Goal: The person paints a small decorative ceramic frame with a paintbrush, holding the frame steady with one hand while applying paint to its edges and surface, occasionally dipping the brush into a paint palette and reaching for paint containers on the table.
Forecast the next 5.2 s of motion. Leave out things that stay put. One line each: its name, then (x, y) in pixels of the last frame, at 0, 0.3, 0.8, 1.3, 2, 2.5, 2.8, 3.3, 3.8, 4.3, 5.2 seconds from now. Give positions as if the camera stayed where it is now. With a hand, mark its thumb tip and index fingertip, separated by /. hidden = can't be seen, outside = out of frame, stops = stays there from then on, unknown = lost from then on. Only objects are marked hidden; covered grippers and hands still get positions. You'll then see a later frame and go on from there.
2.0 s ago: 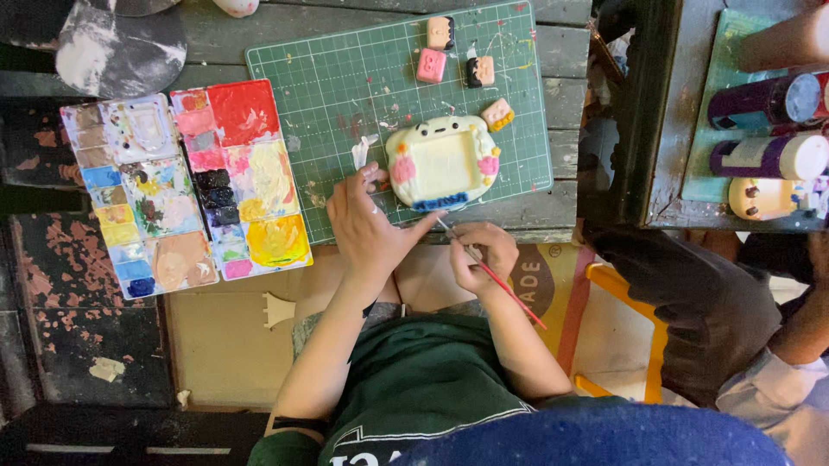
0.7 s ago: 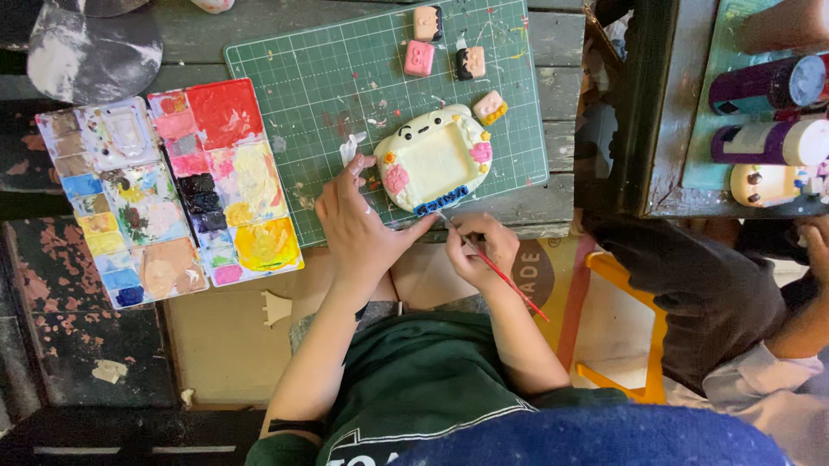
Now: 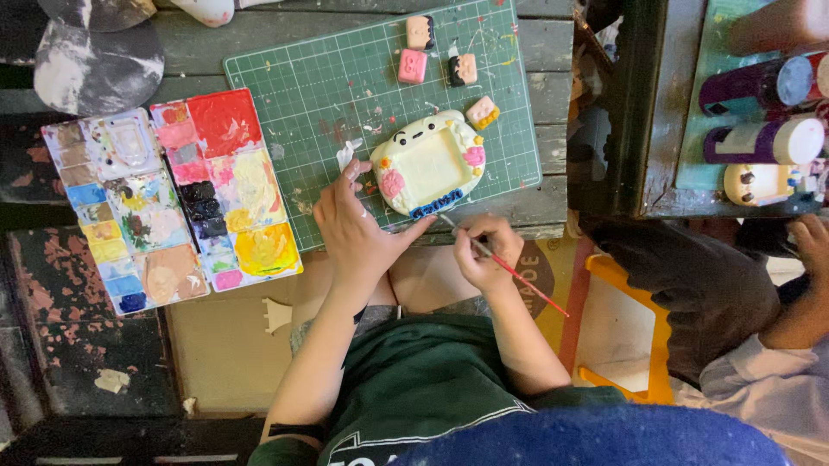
cream ceramic frame with a face and blue lettering: (427, 163) (428, 163) (428, 162) (429, 163) (458, 133) (469, 129) (468, 128) (466, 128) (447, 143) (426, 161) (421, 165)
thin red paintbrush: (505, 265) (512, 261) (508, 267) (505, 266) (359, 162) (349, 152) (342, 148) (336, 115) (543, 177) (531, 226) (530, 232)
left hand: (430, 217)/(356, 161) (428, 217)/(356, 162) (428, 213)/(356, 161) (429, 215)/(357, 161) (457, 195)/(391, 131) (472, 196)/(412, 129) (472, 193)/(415, 130) (464, 198)/(409, 136) (447, 197)/(385, 138) (430, 212)/(359, 153) (427, 217)/(353, 159)
right hand: (461, 227)/(475, 228) (471, 220)/(486, 221) (470, 219)/(485, 219) (468, 222)/(482, 221) (316, 175)/(327, 163) (315, 160)/(318, 150) (310, 158)/(314, 146) (304, 140)/(316, 133) (483, 165)/(491, 165) (495, 209)/(509, 211) (488, 212)/(499, 215)

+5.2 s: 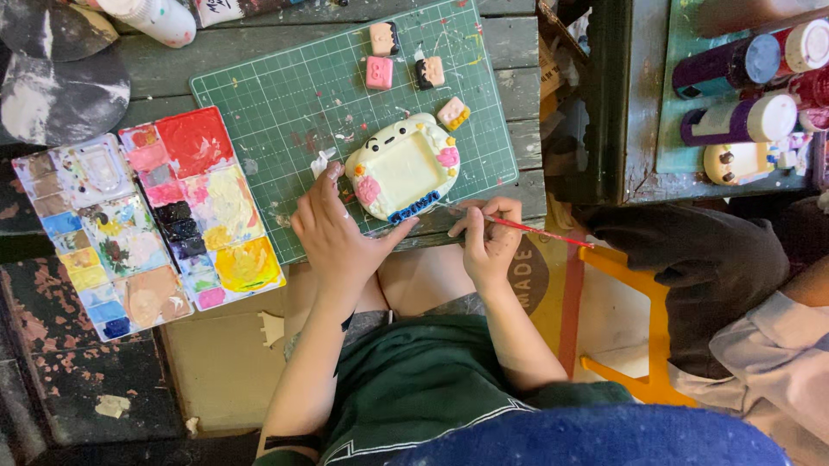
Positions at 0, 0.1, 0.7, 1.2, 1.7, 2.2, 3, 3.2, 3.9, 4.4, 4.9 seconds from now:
right hand: (475, 208)/(487, 210) (475, 208)/(487, 210) (473, 213)/(487, 212) (474, 210)/(487, 209) (477, 208)/(488, 209) (480, 209)/(493, 210) (477, 215)/(492, 214) (459, 222)/(472, 220) (464, 216)/(478, 214) stops

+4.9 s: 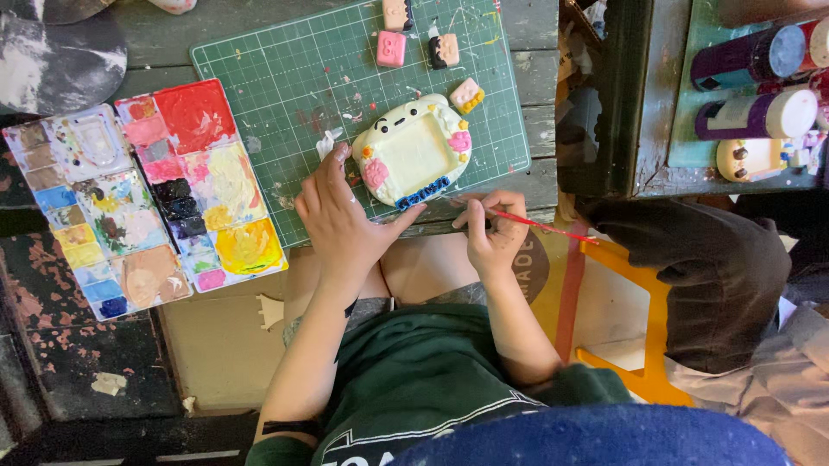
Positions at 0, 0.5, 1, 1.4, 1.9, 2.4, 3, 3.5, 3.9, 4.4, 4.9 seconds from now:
thin red paintbrush: (522, 220) (527, 221) (531, 219) (503, 227) (509, 228) (503, 228) (503, 226) (505, 225) (507, 228) (514, 225) (531, 242)
left hand: (420, 205)/(342, 147) (420, 206)/(341, 148) (419, 205)/(341, 149) (425, 207)/(347, 143) (427, 204)/(350, 142) (427, 205)/(348, 141) (424, 205)/(349, 141) (426, 205)/(348, 143) (425, 207)/(347, 143) (426, 208)/(347, 143) (425, 216)/(359, 163)
right hand: (474, 203)/(487, 201) (481, 200)/(493, 200) (488, 197)/(500, 198) (463, 210)/(478, 208) (465, 210)/(478, 208) (460, 211)/(475, 210) (455, 210)/(469, 208) (459, 209)/(472, 207) (461, 211)/(475, 209) (472, 205)/(486, 205) (496, 221)/(512, 222)

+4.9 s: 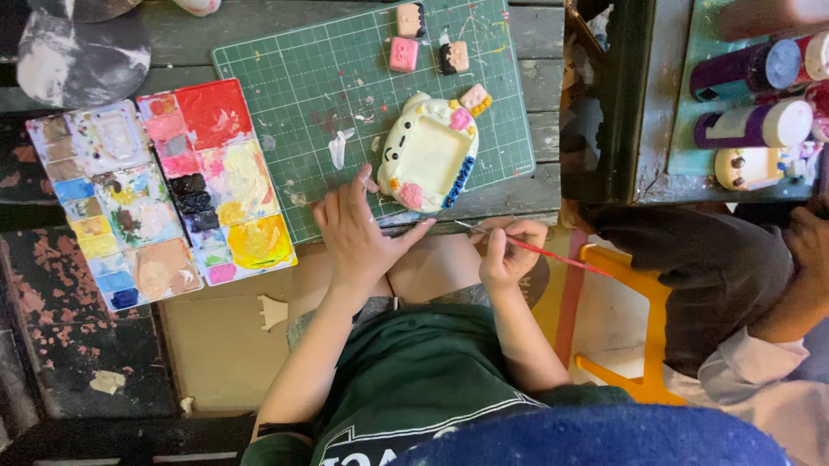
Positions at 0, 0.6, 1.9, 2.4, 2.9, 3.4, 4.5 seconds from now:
thin red paintbrush: (532, 249) (527, 254) (512, 258) (523, 251) (526, 253) (523, 253) (525, 262)
left hand: (429, 221)/(366, 167) (424, 232)/(380, 199) stops
right hand: (498, 228)/(514, 229) (498, 227)/(513, 231) (478, 229)/(491, 232) (490, 222)/(504, 225) (490, 224)/(505, 227) (485, 226)/(498, 229) (495, 228)/(509, 230)

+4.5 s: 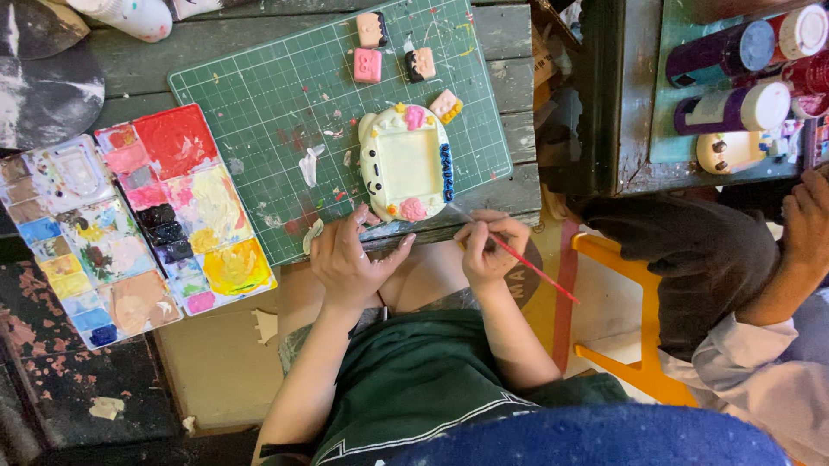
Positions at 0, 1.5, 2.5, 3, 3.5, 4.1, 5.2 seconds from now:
cream ceramic frame with a face and blue lettering: (405, 163) (423, 176) stops
thin red paintbrush: (514, 254) (507, 222) (464, 217) (462, 215) (472, 219) (469, 215) (463, 217)
left hand: (408, 232)/(363, 206) (431, 244)/(359, 188) (425, 234)/(366, 176) (425, 231)/(366, 175) stops
right hand: (482, 222)/(497, 223) (470, 186)/(480, 184) (441, 179)/(446, 174) (439, 178)/(445, 173) (449, 181)/(450, 177) (450, 177)/(454, 170) (435, 186)/(437, 181)

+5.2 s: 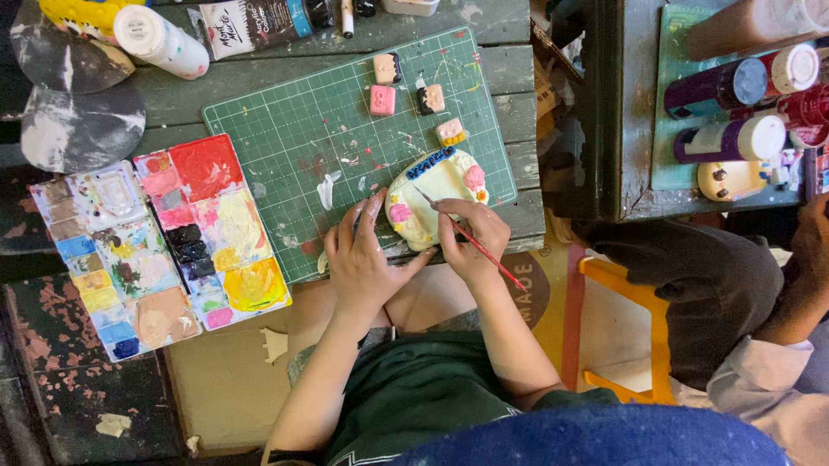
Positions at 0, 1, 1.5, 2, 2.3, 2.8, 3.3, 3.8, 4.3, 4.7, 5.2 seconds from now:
cream ceramic frame with a face and blue lettering: (435, 197) (435, 196) (434, 196) (435, 196) (445, 199) (445, 198) (444, 214) stops
thin red paintbrush: (470, 239) (472, 233) (472, 234) (486, 237) (530, 244) (524, 231) (506, 241) stops
left hand: (432, 249)/(376, 197) (432, 248)/(376, 196) (432, 247)/(376, 196) (432, 250)/(378, 198) (433, 266)/(389, 221) (431, 256)/(394, 213) (435, 267)/(392, 209) stops
right hand: (442, 209)/(445, 205) (447, 204)/(446, 200) (445, 206)/(447, 201) (464, 208)/(466, 204) (512, 202)/(519, 198) (493, 204)/(499, 199) (470, 223)/(478, 217) (467, 230)/(473, 224) (469, 227)/(475, 221) (467, 226)/(473, 220) (473, 224)/(480, 219)

